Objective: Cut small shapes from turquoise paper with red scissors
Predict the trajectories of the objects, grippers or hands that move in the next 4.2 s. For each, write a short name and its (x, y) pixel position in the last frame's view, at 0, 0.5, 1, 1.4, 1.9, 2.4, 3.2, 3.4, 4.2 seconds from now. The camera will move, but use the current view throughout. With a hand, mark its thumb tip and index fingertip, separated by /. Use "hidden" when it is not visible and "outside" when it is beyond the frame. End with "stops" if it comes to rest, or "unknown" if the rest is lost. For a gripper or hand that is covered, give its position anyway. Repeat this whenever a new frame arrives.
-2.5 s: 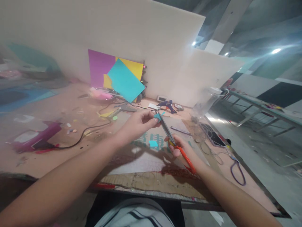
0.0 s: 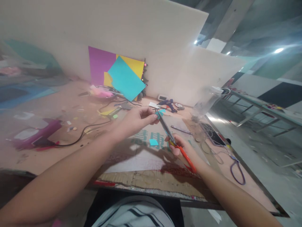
left hand: (158, 117)/(155, 120) (162, 118)/(157, 124) (163, 120)/(159, 126) (164, 120)/(159, 125) (162, 118)/(157, 124) (161, 117)/(156, 123) (160, 116)/(155, 121) stops
right hand: (166, 148)/(167, 143) (170, 150)/(166, 142) stops

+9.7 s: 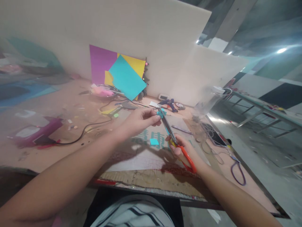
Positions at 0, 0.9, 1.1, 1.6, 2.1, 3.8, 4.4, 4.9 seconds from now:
red-handled scissors: (174, 139) (174, 138) (174, 138) (174, 138) (174, 138) (177, 132) stops
left hand: (163, 117)/(157, 123) (160, 116)/(156, 121) (159, 115)/(156, 120) (157, 114)/(155, 119) (156, 113)/(154, 117) unknown
right hand: (170, 150)/(166, 143) (168, 148)/(167, 142) (168, 147)/(167, 142) (171, 147)/(166, 142) (168, 147)/(167, 142) (174, 135)/(177, 133) stops

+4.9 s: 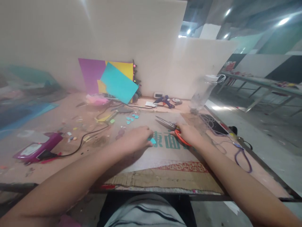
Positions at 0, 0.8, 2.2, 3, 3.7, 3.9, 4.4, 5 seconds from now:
red-handled scissors: (175, 129) (176, 127) hidden (156, 129) stops
small turquoise paper square: (153, 141) (147, 125) (143, 108) stops
left hand: (155, 143)/(156, 140) (147, 127)/(142, 132) (143, 110)/(140, 117) (142, 108)/(141, 113) (143, 110)/(141, 116) stops

